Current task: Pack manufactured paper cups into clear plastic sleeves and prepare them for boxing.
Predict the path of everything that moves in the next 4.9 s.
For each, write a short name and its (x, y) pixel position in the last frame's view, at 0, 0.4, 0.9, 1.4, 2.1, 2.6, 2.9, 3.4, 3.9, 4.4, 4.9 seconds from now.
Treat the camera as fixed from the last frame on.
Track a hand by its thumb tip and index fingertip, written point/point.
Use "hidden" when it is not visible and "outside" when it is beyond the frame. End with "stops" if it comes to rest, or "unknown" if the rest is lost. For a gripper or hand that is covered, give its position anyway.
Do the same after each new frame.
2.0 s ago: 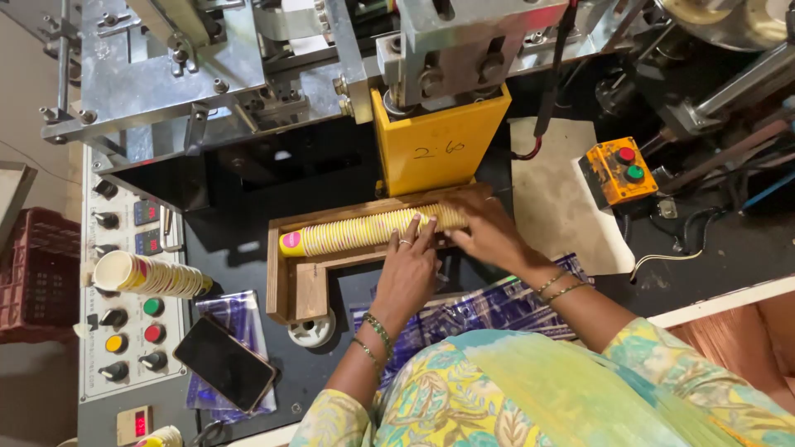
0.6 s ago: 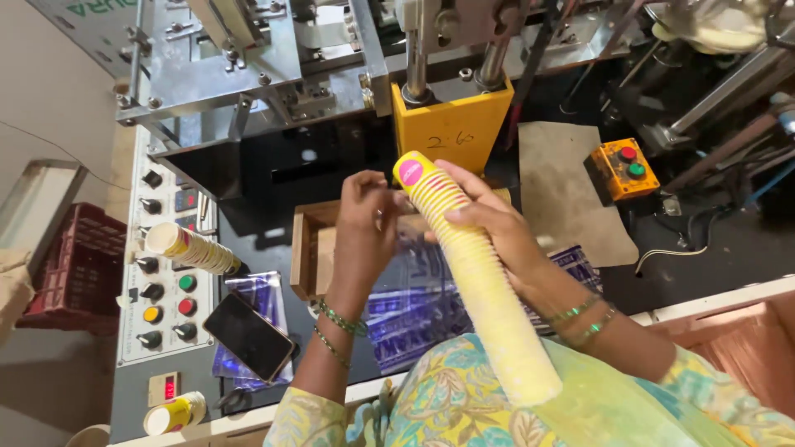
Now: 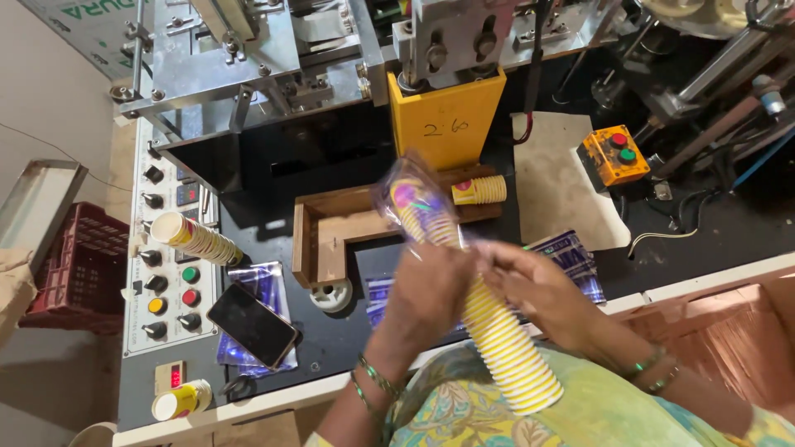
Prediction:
long stack of yellow paper cups: (475, 298) (434, 305) (421, 295) (407, 297) (404, 296) (416, 311) (437, 305) (496, 318) (544, 285) (490, 302) (479, 298)
clear printed plastic sleeve: (420, 211) (430, 253) (428, 251) (424, 258) (430, 259) (432, 256) (431, 250) (493, 209) (433, 213) (421, 214) (438, 244)
left hand: (472, 272)/(475, 257) (404, 253)/(409, 254) (390, 254)/(385, 256) (395, 255)/(391, 257) (393, 251)/(390, 252) (391, 246)/(388, 248) (398, 246)/(389, 241) (434, 210)/(440, 215) (378, 170)/(373, 175) (405, 150)/(412, 144) (485, 337)/(499, 316)
right hand: (488, 274)/(468, 250) (503, 292)/(469, 293) (445, 340)/(437, 301) (471, 329)/(469, 277) (553, 346)/(520, 344) (457, 352)/(448, 338) (453, 316)/(450, 295) (462, 261)/(451, 225) (540, 225)/(523, 186) (454, 254)/(438, 215) (533, 362)/(505, 296)

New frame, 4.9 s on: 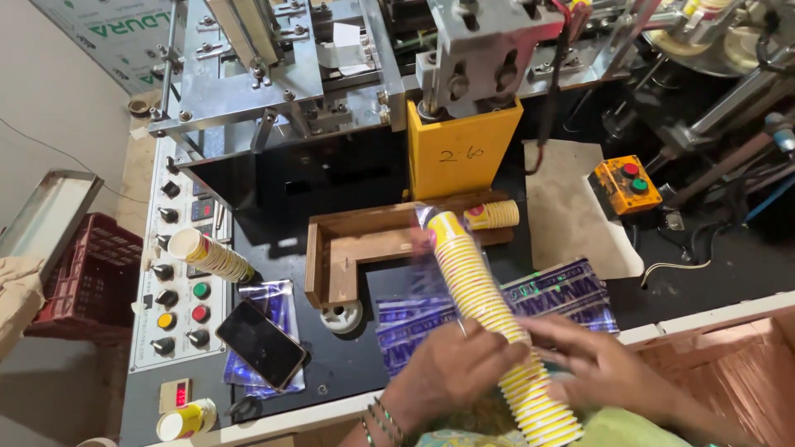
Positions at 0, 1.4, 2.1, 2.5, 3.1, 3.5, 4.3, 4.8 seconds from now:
long stack of yellow paper cups: (497, 323) (514, 262) (590, 221) (511, 295) (496, 318) (471, 332) (496, 309) (333, 419)
clear printed plastic sleeve: (457, 267) (519, 265) (581, 226) (509, 287) (496, 313) (473, 324) (506, 295) (339, 407)
left hand: (504, 363)/(519, 342) (508, 273)/(516, 221) (464, 235)/(472, 226) (507, 267)/(498, 262) (461, 255)/(463, 249) (474, 282)/(471, 285) (503, 355)/(490, 284) (365, 415)/(340, 359)
right hand: (552, 392)/(521, 322) (557, 273)/(551, 285) (482, 287)/(479, 289) (523, 246)/(511, 254) (513, 273)/(505, 268) (512, 273)/(497, 247) (551, 223)/(543, 229) (455, 229)/(473, 199)

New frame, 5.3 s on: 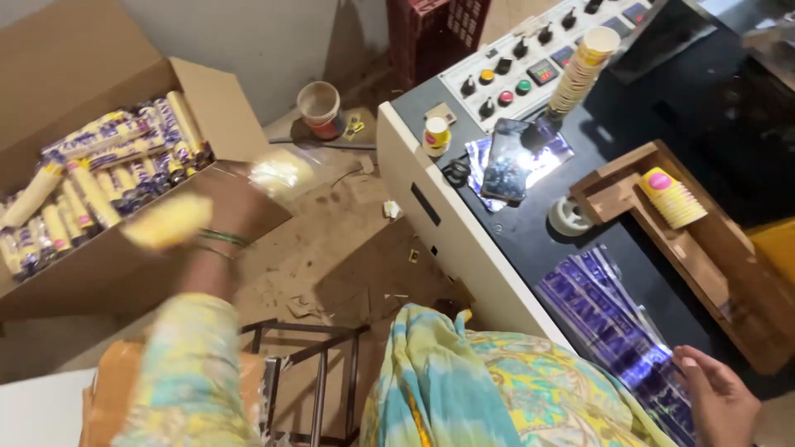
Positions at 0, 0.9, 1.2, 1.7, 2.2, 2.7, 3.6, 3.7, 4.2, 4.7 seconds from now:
clear printed plastic sleeve: (615, 335) (634, 364) (637, 367) (646, 368) (665, 382) (633, 354) (720, 375) (720, 364) (732, 377) (708, 392)
left hand: (241, 186)/(228, 177) (585, 326)/(588, 322) (593, 324)/(596, 320) (633, 339)/(625, 325) (729, 382)/(703, 363) (624, 298)/(617, 301) (698, 380)/(748, 350) (686, 361)/(736, 342) (653, 281)/(689, 269) (607, 216)/(605, 219)
right hand: (689, 359)/(685, 351) (635, 384)/(645, 391) (640, 385)/(648, 394) (634, 384)/(659, 389) (625, 396)/(647, 391) (681, 408)/(703, 400) (768, 407)/outside (778, 417)/outside outside outside

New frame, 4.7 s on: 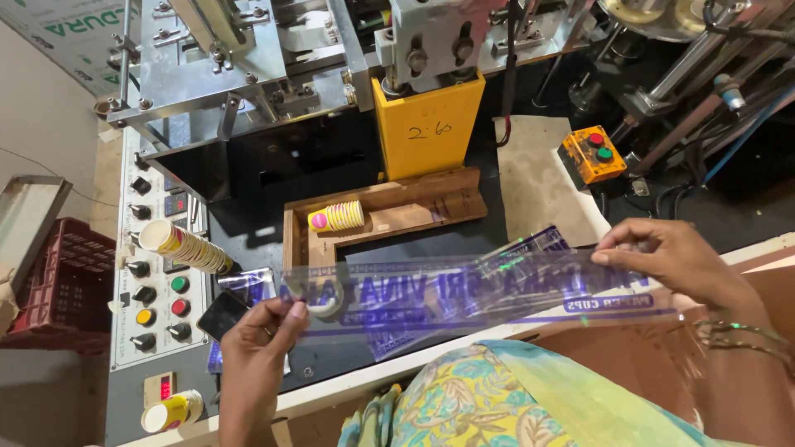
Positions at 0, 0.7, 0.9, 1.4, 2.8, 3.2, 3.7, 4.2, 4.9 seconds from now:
clear printed plastic sleeve: (466, 293) (488, 257) (493, 255) (501, 252) (500, 281) (505, 302) (484, 308) (466, 298) (442, 290)
left hand: (301, 311)/(305, 309) (394, 292)/(388, 281) (370, 289)/(367, 286) (351, 289)/(352, 303) (458, 298)/(440, 308) (466, 288)/(469, 272) (465, 283)/(470, 274) (438, 256)/(438, 252) (388, 251)/(401, 249)
right hand: (603, 260)/(603, 256) (585, 202)/(584, 192) (623, 192)/(625, 179) (677, 189)/(674, 187) (486, 284)/(495, 281) (485, 279)/(492, 280) (473, 290)/(480, 290) (478, 299)/(491, 310) (479, 320)/(476, 273)

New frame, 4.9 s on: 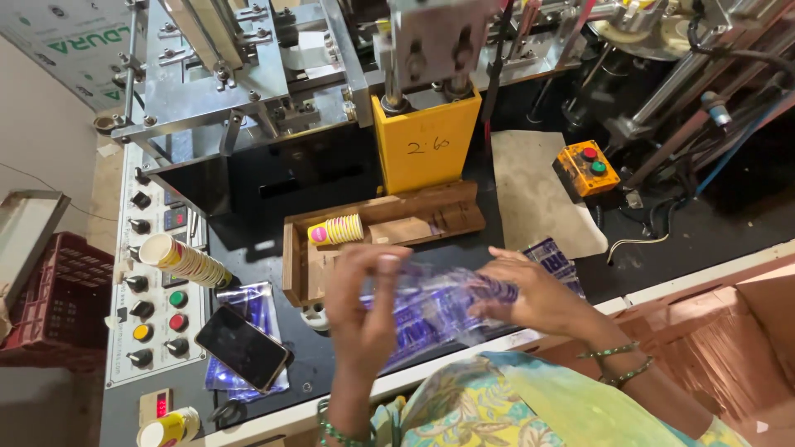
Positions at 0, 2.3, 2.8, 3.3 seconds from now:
clear printed plastic sleeve: (441, 298) hidden hidden (469, 286)
right hand: (477, 328)/(473, 282) outside outside outside

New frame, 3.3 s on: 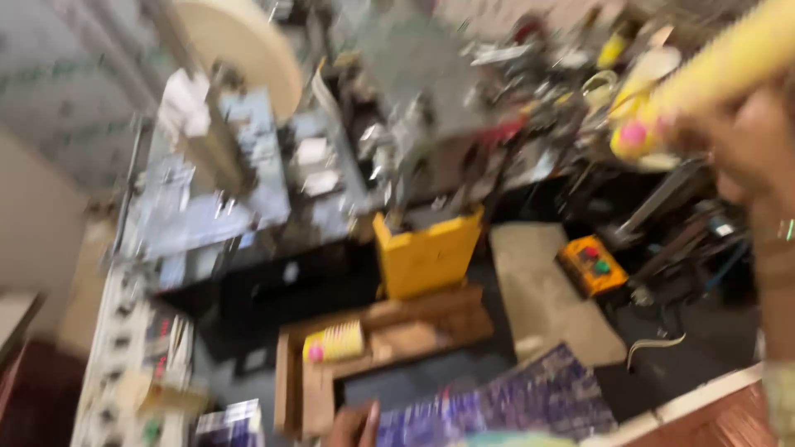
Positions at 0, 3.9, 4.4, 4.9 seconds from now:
long stack of yellow paper cups: (714, 77) (374, 339) stops
short stack of yellow paper cups: (614, 47) hidden (460, 316) (430, 324)
right hand: (667, 102)/(715, 67) (729, 135)/(752, 89) (481, 320)/(478, 323) (448, 329)/(443, 335)

